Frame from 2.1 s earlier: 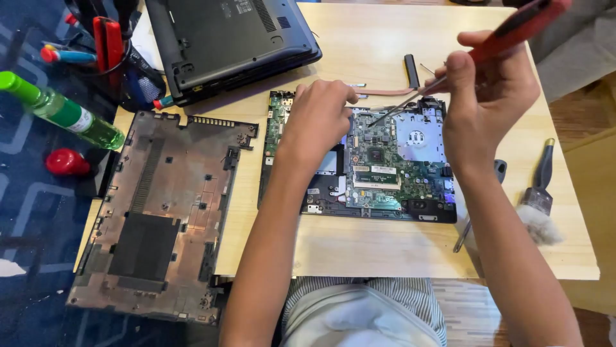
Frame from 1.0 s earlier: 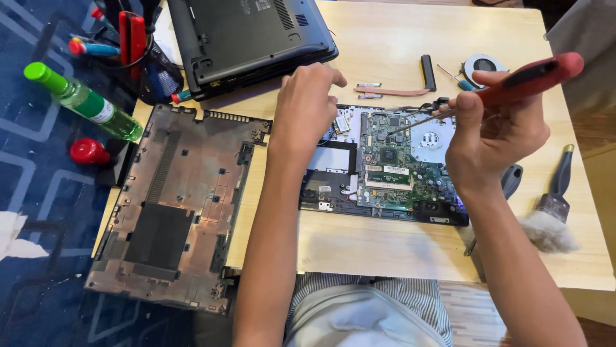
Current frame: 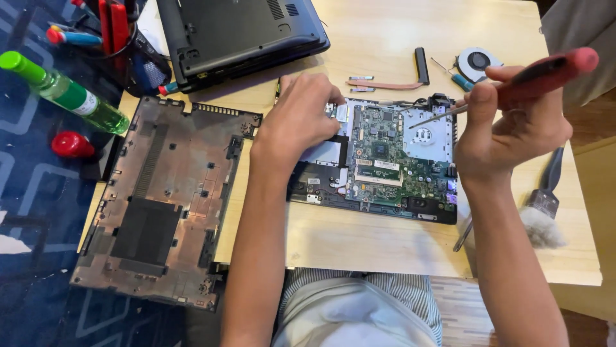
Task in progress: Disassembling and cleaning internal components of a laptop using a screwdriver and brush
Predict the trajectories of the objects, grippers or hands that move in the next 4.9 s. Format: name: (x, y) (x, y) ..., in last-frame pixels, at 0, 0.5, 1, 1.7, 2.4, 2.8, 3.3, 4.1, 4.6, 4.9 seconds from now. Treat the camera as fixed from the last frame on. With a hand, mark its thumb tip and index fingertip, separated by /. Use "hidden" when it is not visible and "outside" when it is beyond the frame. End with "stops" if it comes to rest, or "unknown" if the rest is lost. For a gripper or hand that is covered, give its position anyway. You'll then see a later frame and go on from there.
red-handled screwdriver: (501, 94) (509, 96) (448, 87) (440, 92) (442, 87) (441, 88) (461, 73) (446, 49) (433, 50) (429, 50)
left hand: (327, 124)/(339, 102) (330, 125)/(347, 105) (339, 123)/(347, 111) (342, 128)/(345, 119) (370, 135)/(355, 99) (367, 134)/(359, 122) (321, 111)/(339, 98) (340, 122)/(340, 116) stops
right hand: (486, 84)/(492, 72) (500, 89)/(501, 77) (470, 63)/(449, 71) (459, 67)/(437, 75) (461, 66)/(437, 73) (463, 64)/(438, 70) (489, 49)/(467, 52) (434, 33)/(450, 32) (419, 35)/(435, 35) (415, 35)/(432, 36)

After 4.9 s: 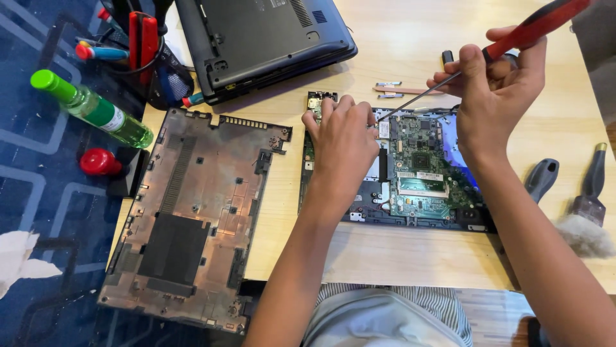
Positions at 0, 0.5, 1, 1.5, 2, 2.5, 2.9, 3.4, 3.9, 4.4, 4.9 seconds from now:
red-handled screwdriver: (486, 55) (477, 56) (468, 75) (486, 60) (483, 61) (489, 58) (486, 60) (484, 62) (490, 65) stops
right hand: (470, 39)/(489, 40) (452, 43)/(480, 43) (439, 65)/(469, 56) (458, 48)/(487, 46) (456, 48)/(485, 46) (464, 45)/(493, 43) (460, 47)/(488, 44) (461, 50)/(488, 50) (469, 49)/(494, 53) stops

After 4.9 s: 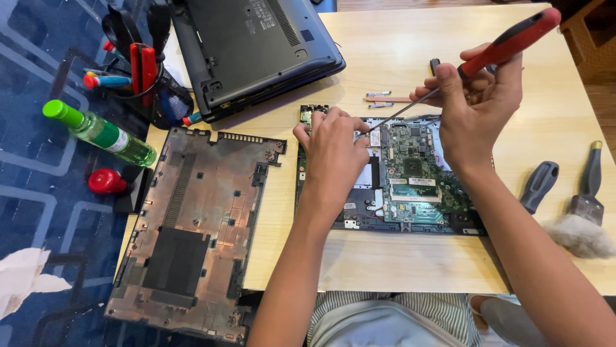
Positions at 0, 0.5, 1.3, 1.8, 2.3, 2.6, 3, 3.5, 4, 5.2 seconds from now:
red-handled screwdriver: (463, 72) (459, 74) (463, 61) (447, 65) (412, 59) (385, 58) (396, 56) (385, 51) (394, 52) (378, 66)
left hand: (365, 141)/(367, 133) (364, 142)/(366, 133) (366, 142)/(365, 130) (364, 140)/(366, 131) (397, 119)/(389, 104) (380, 107)/(375, 110) (381, 109)/(386, 93) (392, 112)/(384, 88) (389, 110)/(389, 86) (388, 103)/(395, 94)
right hand: (444, 59)/(466, 61) (436, 62)/(461, 63) (445, 48)/(462, 51) (420, 58)/(447, 56) (387, 54)/(417, 49) (357, 66)/(374, 36) (361, 36)/(406, 34) (379, 54)/(376, 43) (383, 70)/(396, 50) (396, 60)/(369, 21)

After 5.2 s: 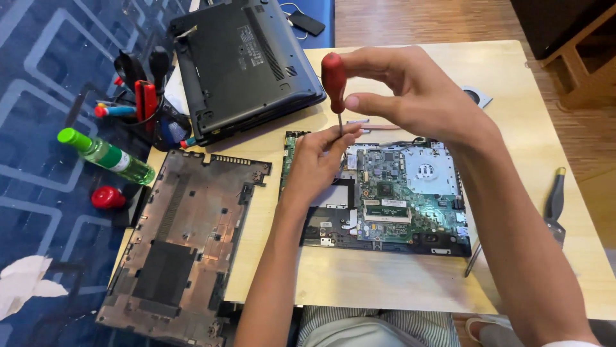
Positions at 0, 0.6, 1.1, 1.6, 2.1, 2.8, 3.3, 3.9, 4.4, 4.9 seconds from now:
red-handled screwdriver: (337, 104) (291, 91) (329, 90) (382, 123) (373, 111) (342, 98) (312, 96) stops
copper heat pipe with black heatsink: (387, 127) (387, 127) (391, 127) (416, 142) (414, 170) (395, 153) (381, 138) stops
silver laptop cooling fan: (475, 97) (475, 97) (475, 97) (471, 100) (467, 102) (474, 92) (427, 163) (427, 167) stops
left hand: (352, 133)/(361, 125) (322, 121)/(336, 107) (320, 135)/(339, 137) (381, 144)/(386, 152) (379, 148)/(388, 158) (355, 134)/(345, 161) (340, 125)/(346, 153) (340, 127)/(347, 151) stops
right hand: (341, 103)/(320, 71) (392, 71)/(410, 60) (425, 110)/(429, 93) (446, 123)/(460, 110) (450, 121)/(472, 106) (477, 87)/(478, 75) (432, 156)/(422, 142) (419, 192)/(422, 155) (423, 199)/(421, 163) (419, 200)/(420, 192)

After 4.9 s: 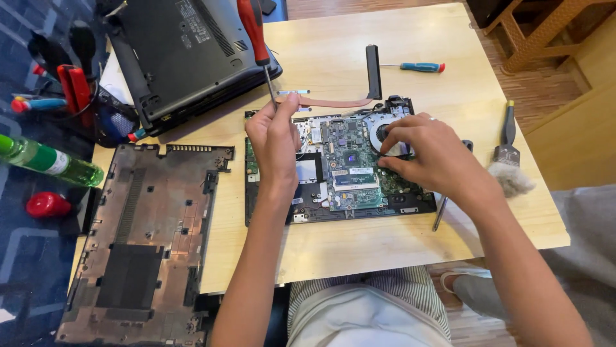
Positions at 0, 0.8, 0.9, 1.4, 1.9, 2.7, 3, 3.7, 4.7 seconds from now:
right hand: (384, 162)/(384, 155) (385, 155)/(378, 130) (385, 154)/(379, 129) (388, 154)/(388, 129) (389, 151)/(385, 122) (396, 136)/(389, 135) (400, 129)/(396, 117) (379, 145)/(376, 115) (404, 136)/(397, 114)

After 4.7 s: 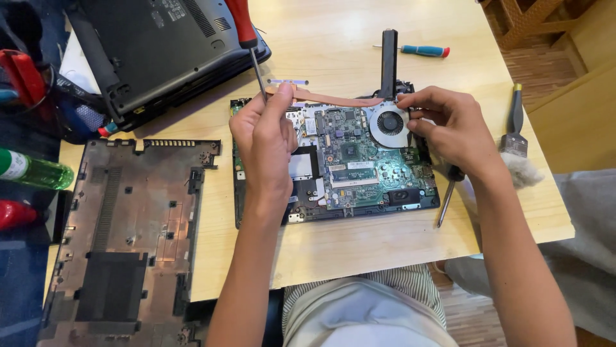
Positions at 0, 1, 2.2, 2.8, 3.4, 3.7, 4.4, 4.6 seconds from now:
red-handled screwdriver: (248, 42) (257, 44) (336, 59) (374, 81) (422, 141) (419, 126) (400, 101) (405, 105)
copper heat pipe with black heatsink: (349, 101) (355, 103) (391, 118) (425, 116) (476, 91) (474, 94) (407, 156) (404, 154)
left hand: (286, 83)/(298, 120) (292, 83)/(301, 119) (349, 102)/(359, 121) (380, 131)/(385, 124) (383, 157)/(386, 146) (386, 144)/(383, 148) (381, 130)/(380, 140) (384, 131)/(382, 139)
right hand: (408, 128)/(400, 104) (392, 149)/(386, 115) (437, 89)/(437, 68) (477, 80)/(461, 68) (542, 71)/(522, 59) (529, 72)/(525, 60) (440, 118)/(432, 103) (437, 119)/(432, 104)

